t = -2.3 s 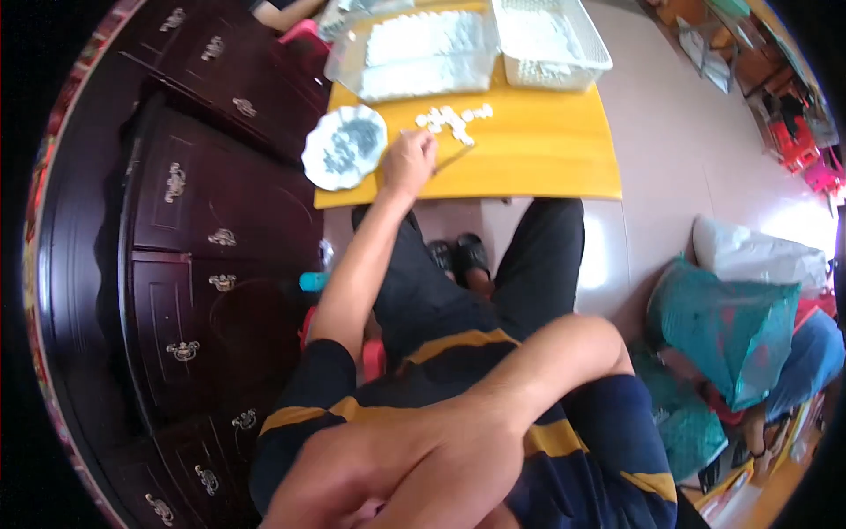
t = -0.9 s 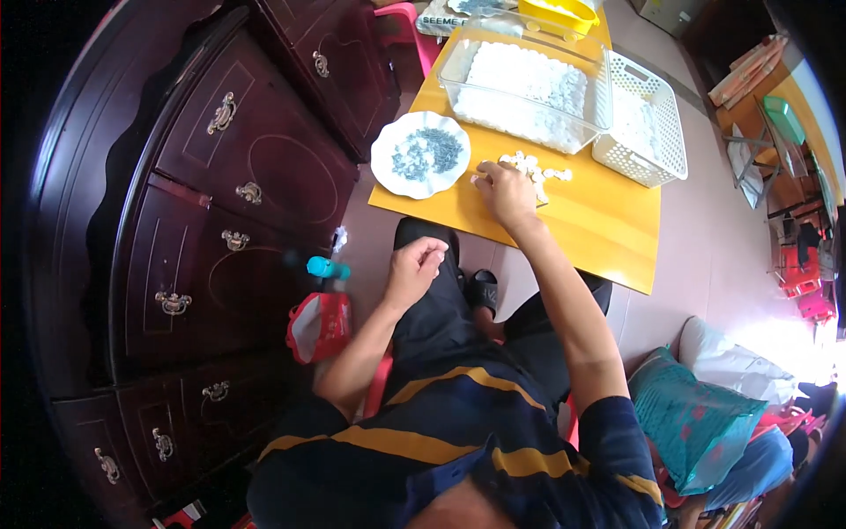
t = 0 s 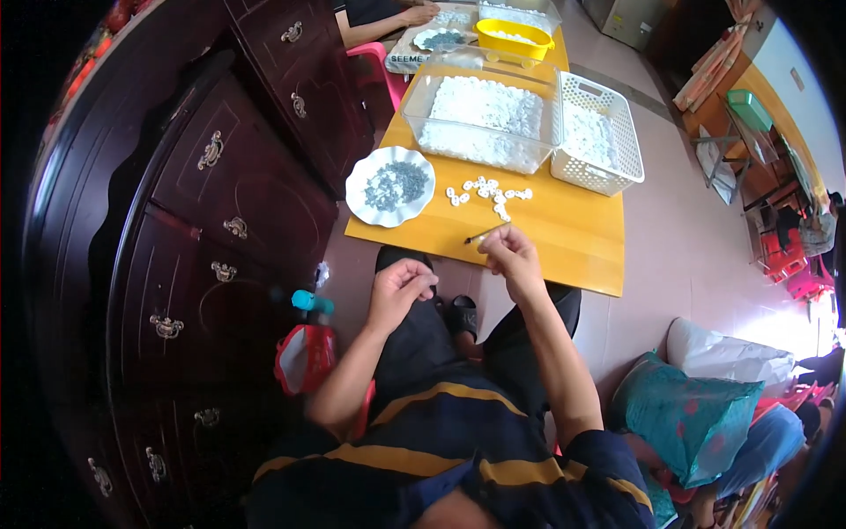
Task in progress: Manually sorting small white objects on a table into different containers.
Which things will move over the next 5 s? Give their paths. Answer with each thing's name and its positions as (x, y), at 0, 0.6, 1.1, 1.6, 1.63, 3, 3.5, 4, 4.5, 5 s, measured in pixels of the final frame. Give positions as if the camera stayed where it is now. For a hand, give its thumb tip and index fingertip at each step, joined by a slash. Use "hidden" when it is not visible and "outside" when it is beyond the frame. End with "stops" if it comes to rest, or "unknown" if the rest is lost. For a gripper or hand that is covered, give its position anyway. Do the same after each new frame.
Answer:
small round white plastic piece: (481, 246) (508, 306) (523, 307) (518, 306) (517, 306) (513, 309) (522, 304) stops
small round white plastic piece: hidden (458, 200) (458, 200) (458, 200) (458, 200) (458, 200) (448, 199) (447, 206) (449, 206) (511, 289)
left hand: (429, 278)/(430, 276) (498, 295)/(499, 294) (519, 296)/(520, 296) (511, 300)/(512, 302) (510, 299)/(511, 302) (509, 301)/(511, 302) (450, 204)/(450, 192) (450, 210)/(447, 205) (454, 209)/(451, 206) (504, 293)/(510, 284)
right hand: (485, 241)/(486, 241) (514, 308)/(509, 301) (526, 307)/(522, 304) (522, 305)/(525, 300) (521, 306)/(524, 301) (515, 310)/(517, 305) (525, 304)/(526, 299) stops

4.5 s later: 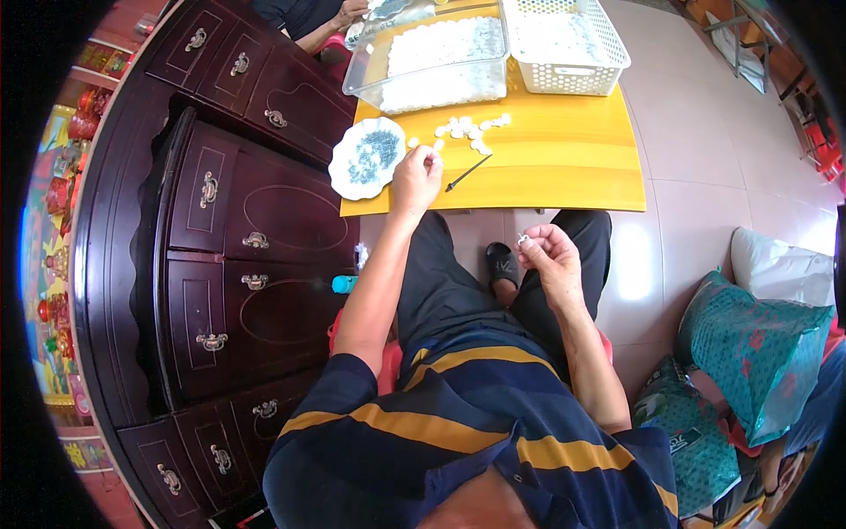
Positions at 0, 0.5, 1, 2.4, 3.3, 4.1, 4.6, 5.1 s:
small round white plastic piece: (428, 159) (502, 227) (509, 234) (518, 239) (526, 244) (515, 130) hidden hidden
left hand: (437, 160)/(432, 157) (500, 233)/(505, 222) (505, 240)/(512, 226) (520, 251)/(527, 227) (523, 244)/(527, 233) (513, 134)/(516, 131) (466, 136)/(469, 127) (468, 142)/(470, 132)

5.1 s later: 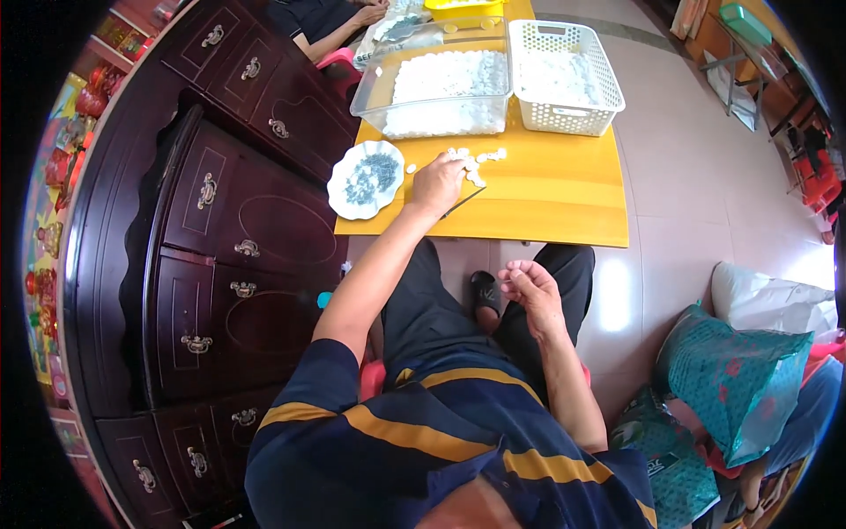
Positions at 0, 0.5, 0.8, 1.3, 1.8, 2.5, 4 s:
thin black stick tool: (464, 201) (464, 201) (464, 201) (456, 213) (520, 161) (520, 140) (520, 140)
left hand: (464, 173)/(466, 163) (459, 174)/(461, 168) (464, 171)/(463, 168) (456, 173)/(452, 171) (429, 228)/(426, 226) (452, 255)/(453, 250) (488, 267)/(491, 264)
right hand: (516, 270)/(510, 266) (517, 269)/(510, 265) (482, 251)/(483, 237) (464, 220)/(462, 214) (528, 167)/(528, 162) (506, 155)/(505, 151) (526, 175)/(526, 172)

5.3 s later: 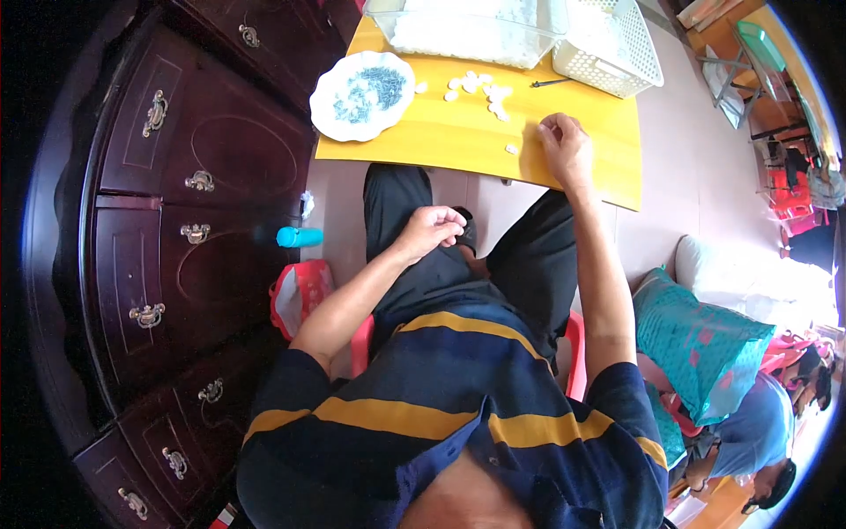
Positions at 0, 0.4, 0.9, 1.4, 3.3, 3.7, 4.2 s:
small round white plastic piece: (512, 148) (508, 149) (515, 162) (518, 217) (528, 217) stops
left hand: (458, 228)/(463, 226) (458, 229)/(462, 226) (463, 201)/(468, 198) (503, 206)/(506, 204) (512, 209)/(514, 210) (514, 210)/(516, 208) (518, 207)/(522, 205)
right hand: (540, 128)/(545, 124) (520, 141)/(525, 135) (518, 162)/(515, 168) (525, 216)/(518, 210) (523, 217)/(526, 210) stops

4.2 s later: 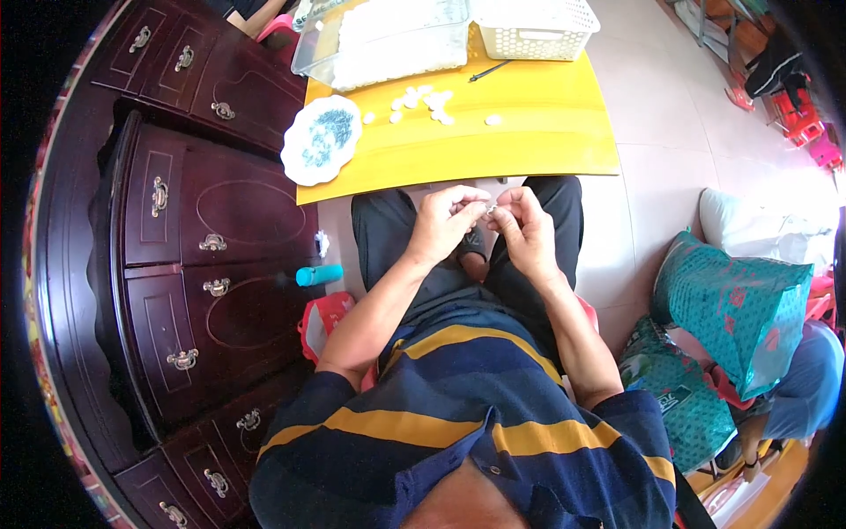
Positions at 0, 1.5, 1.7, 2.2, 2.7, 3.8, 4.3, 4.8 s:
small round white plastic piece: (492, 208) (518, 189) (517, 192) (514, 195) stops
small round white plastic piece: (493, 119) (484, 126) (481, 130) (493, 185) (495, 181) (505, 192) stops
left hand: (483, 205)/(487, 201) (488, 128)/(481, 128) (486, 132)/(480, 132) (490, 179)/(493, 177) (489, 180)/(494, 167) (498, 188)/(503, 184) (501, 194)/(505, 180) (509, 204)/(513, 186)
right hand: (498, 210)/(501, 205) (526, 189)/(521, 185) (524, 191)/(519, 186) (522, 192)/(517, 188) (518, 196)/(512, 190) (512, 201)/(506, 194) (511, 198)/(503, 195) (517, 195)/(511, 196)

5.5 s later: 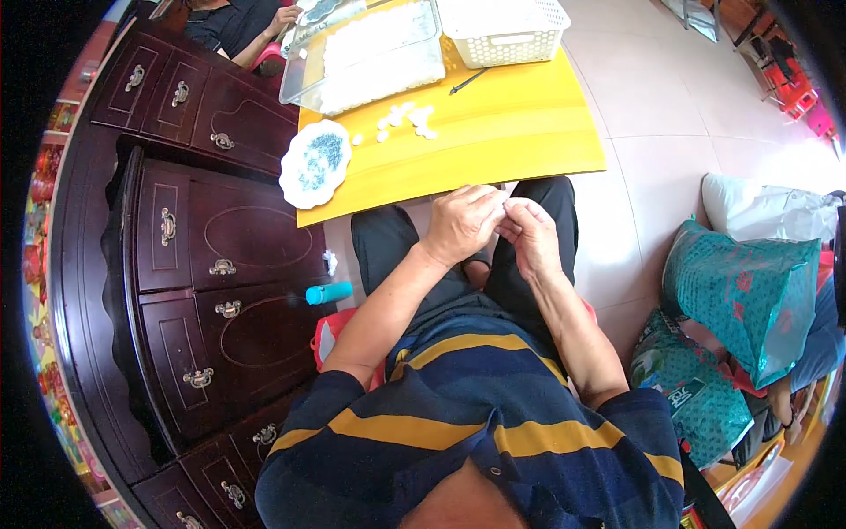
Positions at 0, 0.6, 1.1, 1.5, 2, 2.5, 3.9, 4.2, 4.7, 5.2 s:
small round white plastic piece: (505, 204) (473, 171) hidden hidden hidden hidden hidden hidden hidden hidden
small round white plastic piece: (504, 201) (473, 169) hidden hidden hidden hidden hidden hidden hidden hidden
left hand: (502, 206)/(503, 197) (479, 171)/(481, 170) (430, 125)/(430, 123) (423, 145)/(427, 135) (412, 109)/(413, 105) (411, 106)/(410, 111) (411, 168)/(410, 165) (409, 171)/(408, 169) (388, 186)/(389, 184) (391, 184)/(390, 183)
right hand: (511, 205)/(504, 205) (491, 212)/(482, 214) (494, 210)/(484, 210) (494, 212)/(486, 212) (496, 210)/(488, 211) (495, 211)/(487, 211) (490, 216)/(483, 214) (465, 196)/(459, 194) (431, 120)/(435, 119) (438, 138)/(450, 136)

